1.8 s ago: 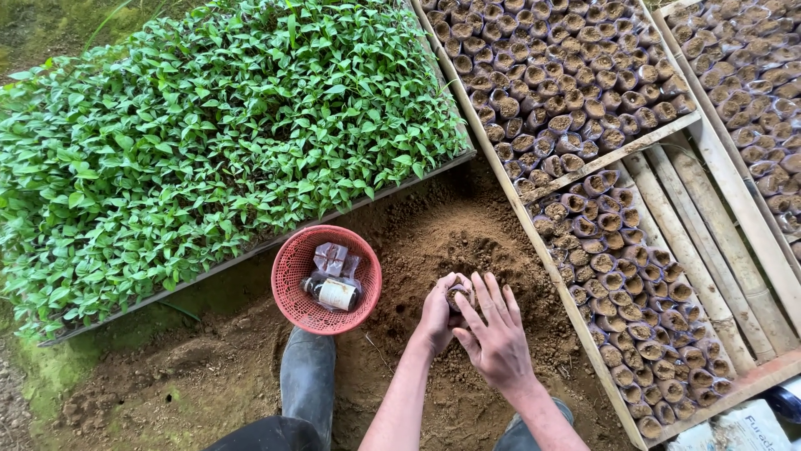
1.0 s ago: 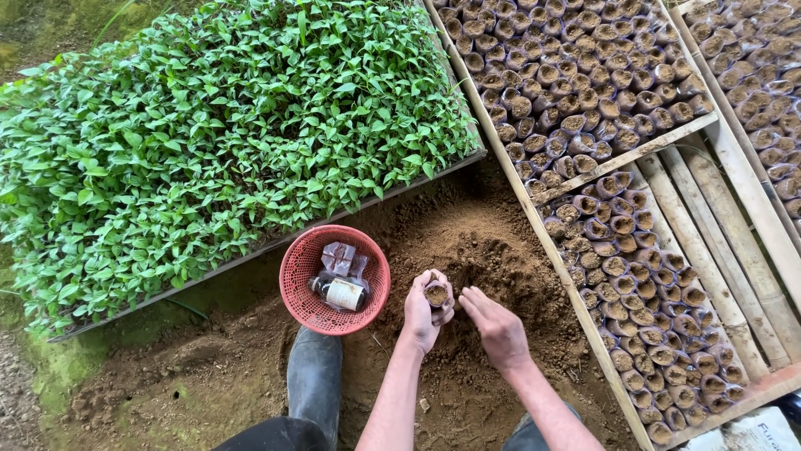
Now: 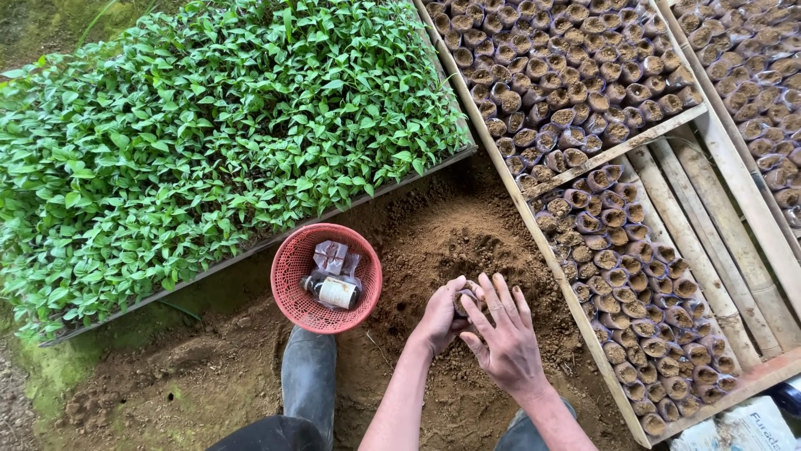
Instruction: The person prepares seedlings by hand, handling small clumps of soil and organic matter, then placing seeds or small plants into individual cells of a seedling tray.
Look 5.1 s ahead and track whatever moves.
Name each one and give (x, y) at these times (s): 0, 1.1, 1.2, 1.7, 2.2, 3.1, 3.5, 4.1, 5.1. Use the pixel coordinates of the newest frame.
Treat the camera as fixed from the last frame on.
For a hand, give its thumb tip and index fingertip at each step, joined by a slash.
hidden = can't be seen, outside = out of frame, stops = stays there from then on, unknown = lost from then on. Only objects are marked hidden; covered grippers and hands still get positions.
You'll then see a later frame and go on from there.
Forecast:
small soil-filled plastic bag: (463, 302) (449, 298) (453, 299) (462, 299) (461, 303) (436, 294) (448, 297) (459, 304) (461, 303)
left hand: (464, 278)/(475, 294) (442, 276)/(457, 288) (447, 275)/(460, 289) (457, 278)/(468, 291) (459, 280)/(468, 295) (430, 267)/(443, 284) (441, 275)/(456, 288) (462, 284)/(469, 301) (462, 286)/(471, 297)
right hand: (462, 336)/(465, 295) (482, 302)/(482, 284) (473, 313)/(472, 292) (455, 336)/(453, 295) (462, 333)/(465, 294) (484, 308)/(468, 297) (486, 304)/(482, 286) (461, 343)/(459, 299) (453, 340)/(456, 295)

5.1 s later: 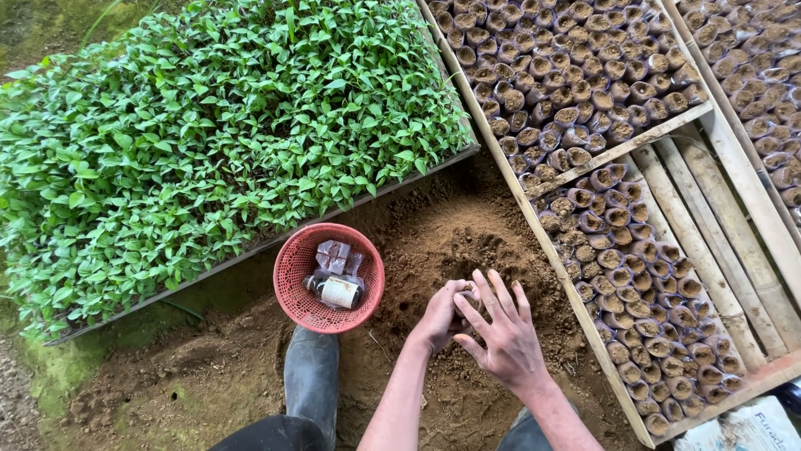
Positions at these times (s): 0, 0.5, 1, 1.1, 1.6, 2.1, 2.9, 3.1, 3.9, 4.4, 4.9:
left hand: (464, 284)/(473, 296) (461, 280)/(468, 296) (451, 275)/(468, 296) (450, 275)/(466, 297) (450, 275)/(466, 297) (448, 272)/(467, 296) (450, 275)/(468, 296) (449, 273)/(468, 298) (457, 274)/(473, 288) stops
right hand: (455, 339)/(457, 294) (461, 337)/(464, 293) (470, 337)/(476, 291) (466, 338)/(468, 296) (460, 340)/(459, 295) (462, 340)/(468, 293) (459, 341)/(459, 294) (464, 340)/(466, 297) (463, 336)/(462, 292) (459, 333)/(460, 290) (462, 332)/(467, 292)

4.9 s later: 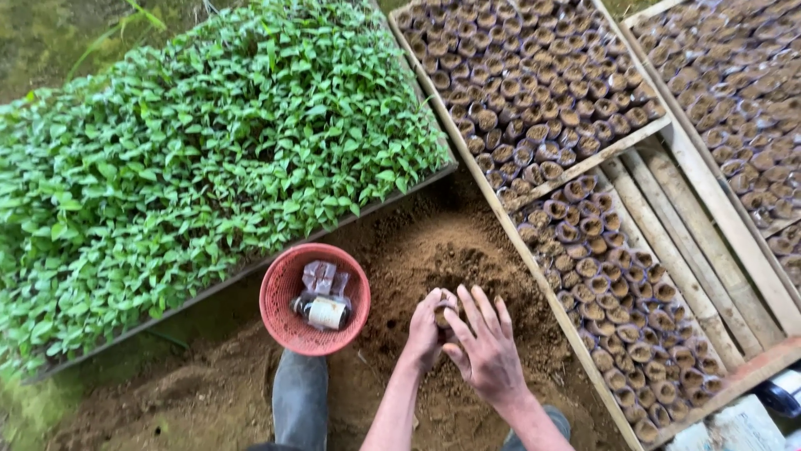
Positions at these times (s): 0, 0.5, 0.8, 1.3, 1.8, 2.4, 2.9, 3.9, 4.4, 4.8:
small soil-filled plastic bag: (444, 316) (447, 316) (448, 317) (450, 318) (456, 316) (454, 318) (454, 318) (454, 313) (641, 254) (639, 232)
left hand: (439, 290)/(451, 308) (442, 289)/(453, 309) (441, 291)/(455, 303) (439, 291)/(455, 305) (452, 292)/(458, 314) (447, 291)/(459, 306) (448, 291)/(464, 302) (427, 293)/(470, 303) (439, 313)/(423, 289) (435, 311)/(412, 281)
right hand: (444, 347)/(448, 307) (450, 350)/(451, 308) (450, 350)/(452, 309) (450, 356)/(449, 316) (450, 347)/(451, 309) (448, 353)/(447, 310) (459, 347)/(469, 302) (463, 345)/(448, 312) (624, 252)/(621, 240) (625, 229)/(624, 218)

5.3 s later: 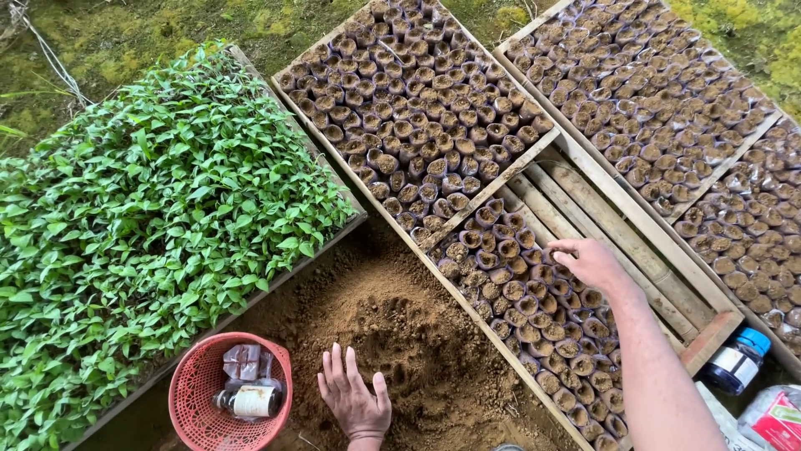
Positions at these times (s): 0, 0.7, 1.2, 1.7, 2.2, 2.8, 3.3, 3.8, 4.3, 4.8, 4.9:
small empty clear plastic bag: hidden hidden hidden hidden hidden hidden (265, 363) (377, 408) (398, 405) (389, 438) (389, 441)
left hand: (377, 374)/(349, 349) (373, 374)/(347, 348) (378, 370)/(351, 341) (438, 365)/(391, 345) (309, 363)/(334, 360) (273, 378)/(264, 393) (268, 362)/(263, 371) (363, 408)/(362, 419) (374, 390)/(378, 395) (386, 433)/(392, 433) (382, 434)/(386, 434)
right hand: (553, 256)/(543, 247) (569, 249)/(561, 240) (401, 432)/(403, 404) outside/(387, 428) outside/(401, 422) (407, 444)/(402, 418) (410, 438)/(403, 416) (397, 421)/(397, 385) (417, 419)/(412, 413) (394, 442)/(396, 431) (393, 444)/(397, 433)

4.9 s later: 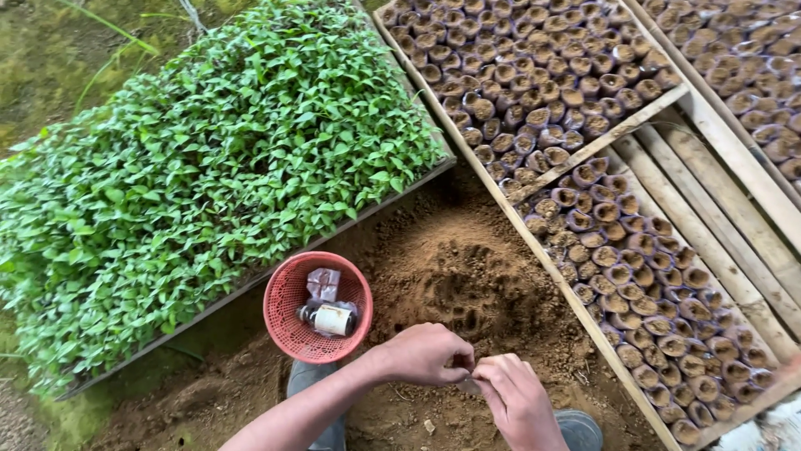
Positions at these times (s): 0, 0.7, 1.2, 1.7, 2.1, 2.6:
small empty clear plastic bag: (469, 381) (488, 356) (492, 351) (488, 352) (482, 347) (444, 338)
left hand: (464, 373)/(466, 374) (483, 340)/(483, 350) (474, 323)/(481, 326) (490, 342)/(487, 317) (489, 343)/(488, 312) (433, 357)/(438, 356)
right hand: (473, 385)/(476, 376) (505, 362)/(495, 354) (511, 358)/(500, 359) (496, 358)/(490, 356) (494, 356)/(486, 354) (490, 336)/(476, 317)

